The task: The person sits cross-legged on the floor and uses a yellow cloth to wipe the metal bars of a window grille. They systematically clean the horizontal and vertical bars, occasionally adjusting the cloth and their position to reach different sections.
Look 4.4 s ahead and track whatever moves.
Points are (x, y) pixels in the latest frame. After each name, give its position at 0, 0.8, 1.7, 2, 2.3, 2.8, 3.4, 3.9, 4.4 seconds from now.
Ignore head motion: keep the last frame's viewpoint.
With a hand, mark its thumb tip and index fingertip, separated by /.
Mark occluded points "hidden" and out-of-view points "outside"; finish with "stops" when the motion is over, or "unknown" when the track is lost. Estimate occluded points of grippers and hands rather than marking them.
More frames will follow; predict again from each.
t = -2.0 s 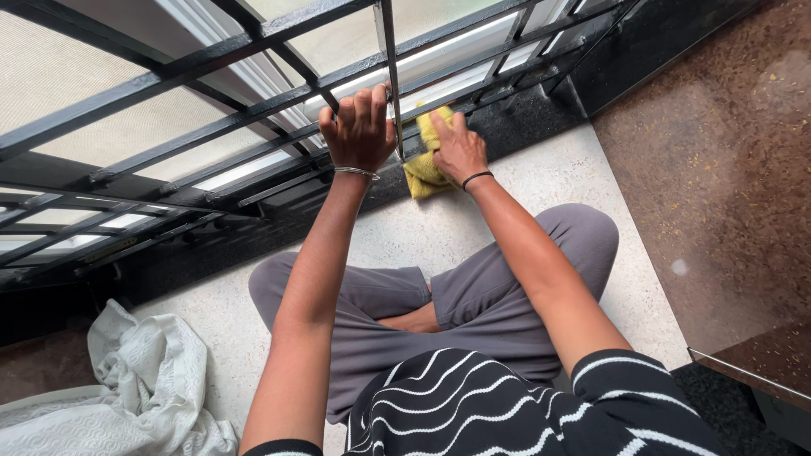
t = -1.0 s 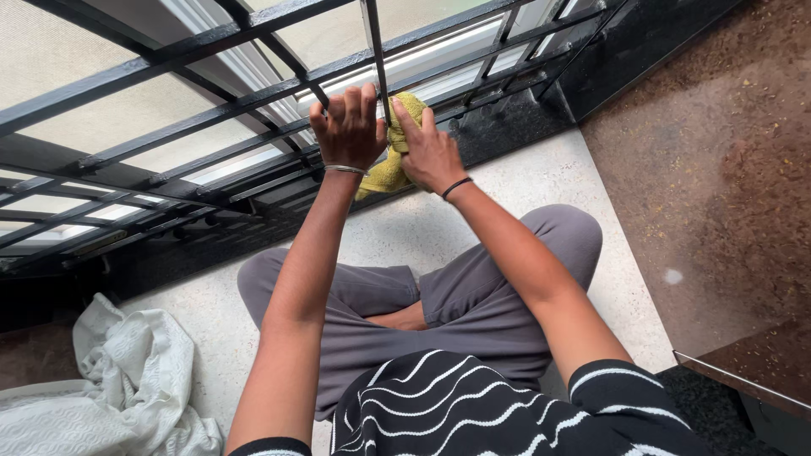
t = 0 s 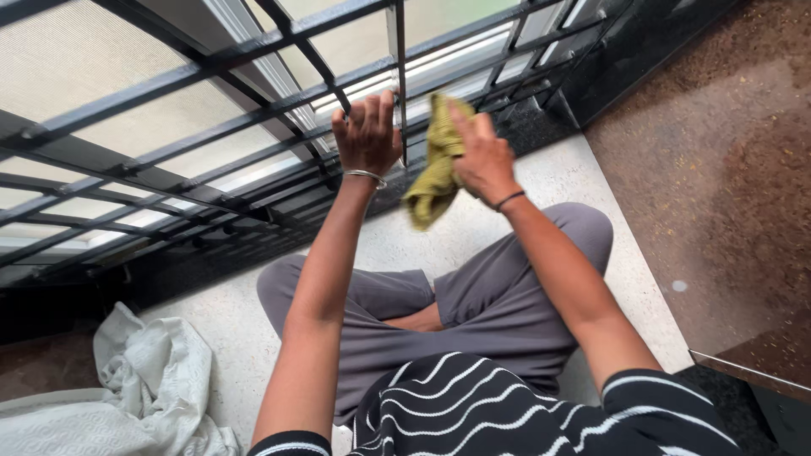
yellow cloth: (437, 161) (421, 112) (423, 145) (494, 52) (484, 69) (535, 62) (569, 70) outside (594, 52)
right hand: (462, 148)/(451, 99) (429, 124)/(420, 79) (451, 141)/(433, 93) (493, 62)/(519, 4) (499, 72)/(505, 11) (552, 56)/(553, 9) (586, 65)/outside outside outside

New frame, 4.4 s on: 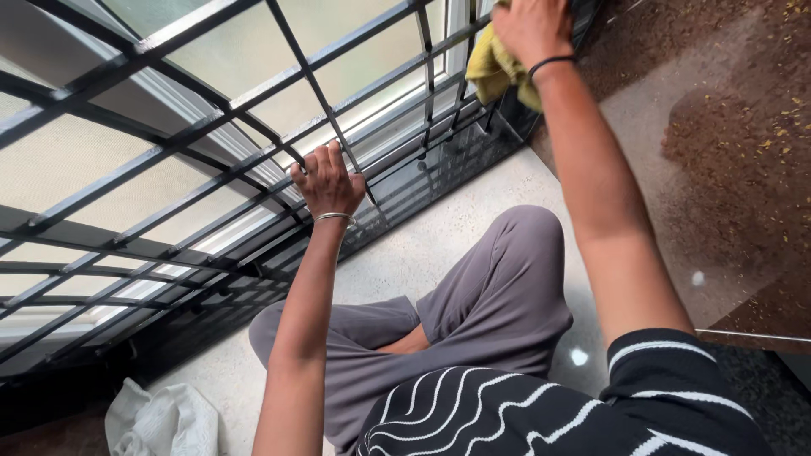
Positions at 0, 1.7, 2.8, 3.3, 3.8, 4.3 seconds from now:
yellow cloth: (497, 66) (478, 16) hidden hidden (561, 23) (359, 222)
left hand: (345, 177)/(332, 145) (343, 183)/(338, 147) (348, 182)/(341, 147) (347, 185)/(337, 148) (346, 186)/(334, 144) (348, 214)/(328, 212)
right hand: (498, 4)/outside outside unknown

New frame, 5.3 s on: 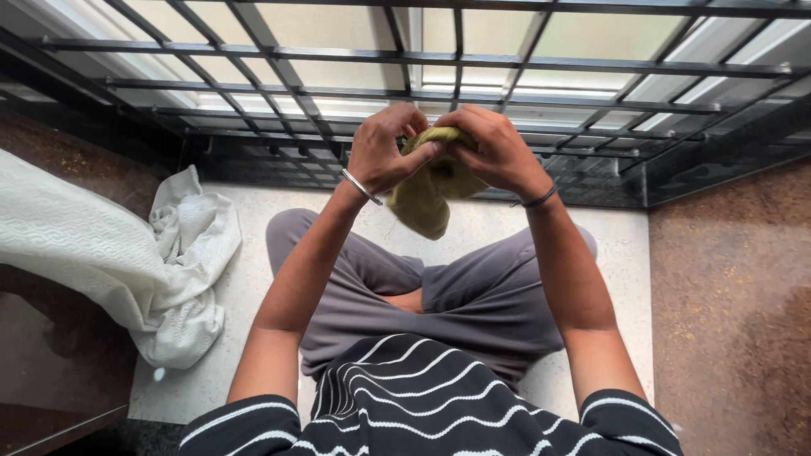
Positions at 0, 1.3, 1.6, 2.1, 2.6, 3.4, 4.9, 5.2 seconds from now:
yellow cloth: (431, 184) (386, 162) (276, 54) (346, 7) (328, 22) (329, 17) (445, 130) (442, 158)
left hand: (428, 148)/(421, 130) (388, 134)/(371, 110) (263, 63)/(246, 53) (405, 13)/outside (351, 20)/outside (333, 19)/outside (414, 137)/(423, 130) (436, 140)/(445, 124)
right hand: (442, 150)/(439, 129) (388, 101)/(378, 91) (496, 15)/outside (529, 33)/(544, 4) (338, 14)/outside (344, 19)/outside (482, 136)/(473, 112) (461, 174)/(469, 138)

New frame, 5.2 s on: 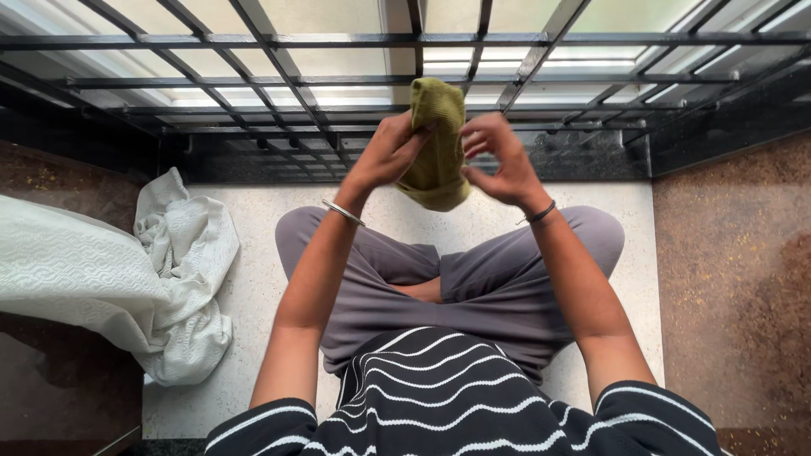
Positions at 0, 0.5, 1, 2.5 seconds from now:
yellow cloth: (437, 146) (424, 149) (419, 148) (428, 166)
left hand: (429, 128)/(436, 109) (439, 105)/(429, 98) (355, 59)/(346, 73) (393, 146)/(415, 139)
right hand: (460, 162)/(464, 123) (448, 100)/(449, 96) (514, 119)/(508, 130) (475, 167)/(510, 84)

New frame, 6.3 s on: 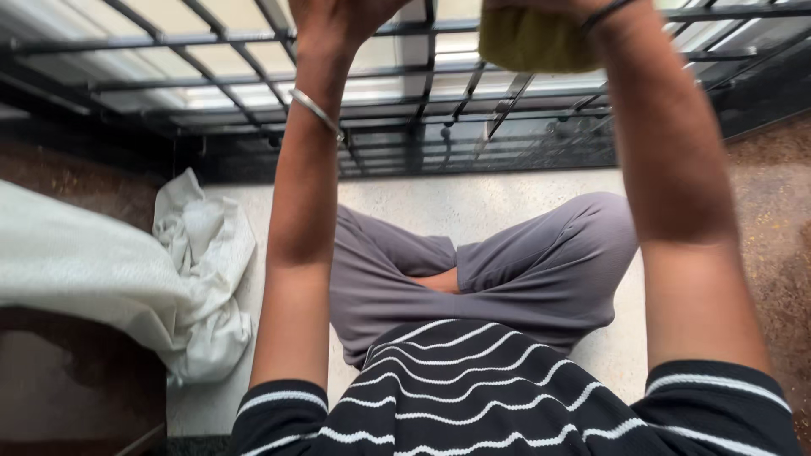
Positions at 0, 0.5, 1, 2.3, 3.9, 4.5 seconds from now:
yellow cloth: hidden hidden hidden (477, 145) (515, 75) (480, 144)

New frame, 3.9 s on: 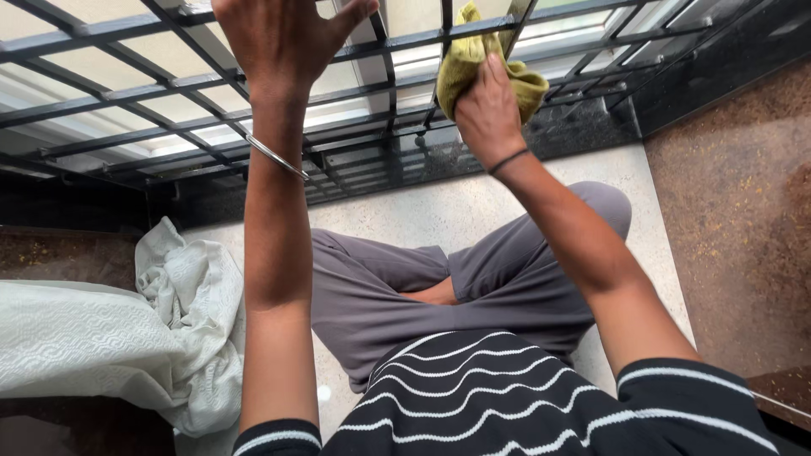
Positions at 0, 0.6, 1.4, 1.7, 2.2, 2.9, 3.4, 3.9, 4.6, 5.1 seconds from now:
yellow cloth: (484, 70) (460, 145) (452, 185) (435, 136) (488, 53) (473, 119) (434, 66) (429, 69) (437, 121) (444, 117)
left hand: (357, 8)/outside (361, 11)/outside (400, 192)/(439, 173) (450, 148)/(442, 135) (543, 60)/(510, 58) (455, 117)/(459, 113) (470, 71)/(444, 51) (455, 82)/(438, 55) (466, 135)/(445, 115) (459, 129)/(433, 99)
right hand: (464, 92)/(473, 84) (471, 170)/(467, 127) (491, 151)/(470, 143) (509, 111)/(511, 101) (526, 112)/(524, 107) (513, 121)/(514, 116) (503, 127)/(505, 120) (485, 147)/(486, 132) (490, 138)/(489, 131) (476, 149)/(473, 143)

